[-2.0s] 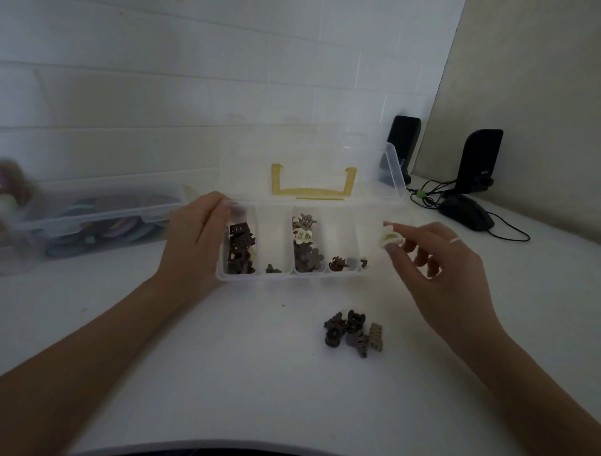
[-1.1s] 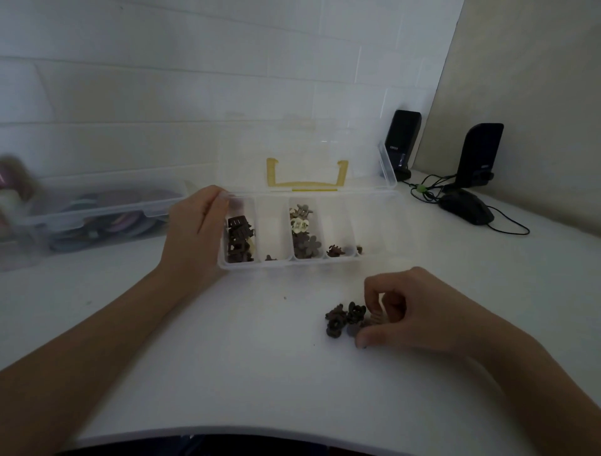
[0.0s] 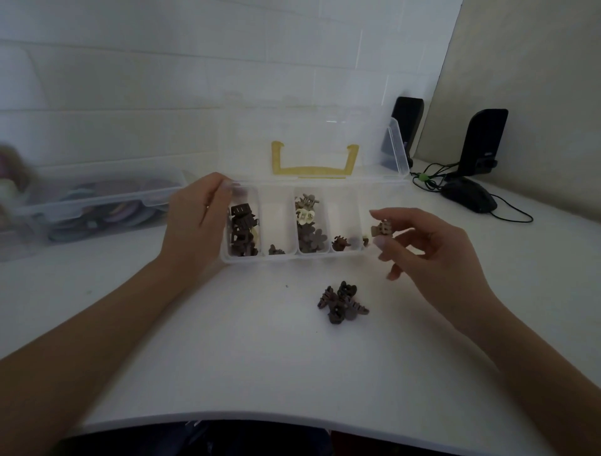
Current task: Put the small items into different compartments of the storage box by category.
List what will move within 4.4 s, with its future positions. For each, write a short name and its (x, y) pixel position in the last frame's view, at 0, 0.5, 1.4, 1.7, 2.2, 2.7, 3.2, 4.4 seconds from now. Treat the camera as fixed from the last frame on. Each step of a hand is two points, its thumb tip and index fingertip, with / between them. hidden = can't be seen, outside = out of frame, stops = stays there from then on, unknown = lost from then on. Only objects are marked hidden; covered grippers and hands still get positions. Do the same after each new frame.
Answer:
clear storage box with yellow handle: (314, 222) (318, 226) (324, 225) (326, 227) (326, 224) (326, 225) (325, 224) (317, 219)
tan rectangular hair clip: (381, 229) (392, 224) (400, 226) (391, 210) (278, 241) stops
gray-brown hair clip: (356, 309) (356, 309) (356, 309) (356, 309) (356, 309) (354, 284) (292, 221) (257, 202)
small black hair clip: (347, 291) (347, 291) (347, 291) (347, 291) (347, 291) (347, 291) hidden (342, 278)
left hand: (224, 179)/(232, 201) (228, 182)/(244, 196) (226, 179)/(246, 187) (230, 182)/(249, 188) (233, 181)/(250, 189) (234, 180)/(249, 189) stops
right hand: (376, 240)/(372, 213) (385, 236)/(387, 213) (404, 237)/(401, 225) (402, 218)/(400, 208) (332, 246)/(330, 238) (348, 291)/(346, 276) (315, 237)/(300, 217) (333, 278)/(327, 273)

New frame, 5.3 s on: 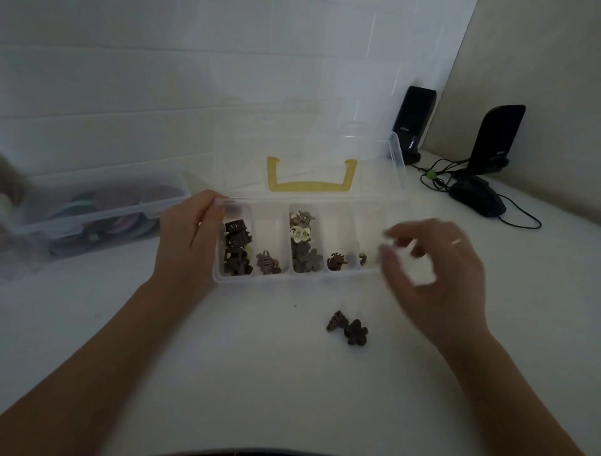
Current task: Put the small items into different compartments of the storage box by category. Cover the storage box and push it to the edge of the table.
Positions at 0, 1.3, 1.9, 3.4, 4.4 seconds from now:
clear storage box with yellow handle: (312, 239) (314, 240) (315, 238) (321, 243) (322, 258)
brown claw hair clip: (336, 322) (284, 250) (273, 258) (273, 258) hidden
dark brown flower hair clip: (356, 333) (356, 333) (326, 319) (326, 217) hidden
left hand: (217, 199)/(227, 219) (222, 198)/(230, 218) (222, 197)/(231, 218) (227, 198)/(238, 219) (247, 211)/(261, 212)
right hand: (382, 245)/(383, 236) (283, 253)/(276, 240) (314, 316)/(317, 302) (336, 221)/(339, 214) (418, 199)/(408, 197)

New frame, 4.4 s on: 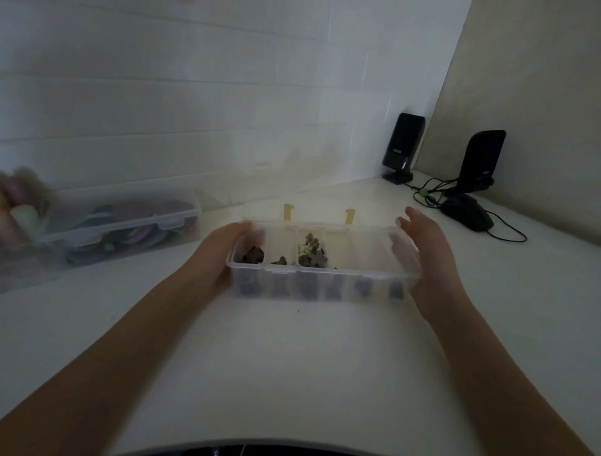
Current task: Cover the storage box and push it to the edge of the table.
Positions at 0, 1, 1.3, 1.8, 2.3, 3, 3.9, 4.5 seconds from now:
clear storage box with yellow handle: (323, 266) (315, 264) (317, 265) (317, 267) (313, 274) (317, 267) (269, 202) (263, 197)
left hand: (254, 222)/(267, 224) (240, 214)/(246, 190) (239, 218)/(236, 226) (246, 222)/(255, 231) (271, 285)/(243, 230) (271, 270)/(241, 227) (230, 216)/(210, 174) (226, 221)/(209, 178)
right hand: (410, 211)/(401, 210) (441, 216)/(412, 212) (429, 218)/(411, 213) (413, 230)/(393, 230) (355, 281)/(388, 236) (356, 272)/(387, 241) (314, 184)/(321, 175) (288, 191)/(317, 164)

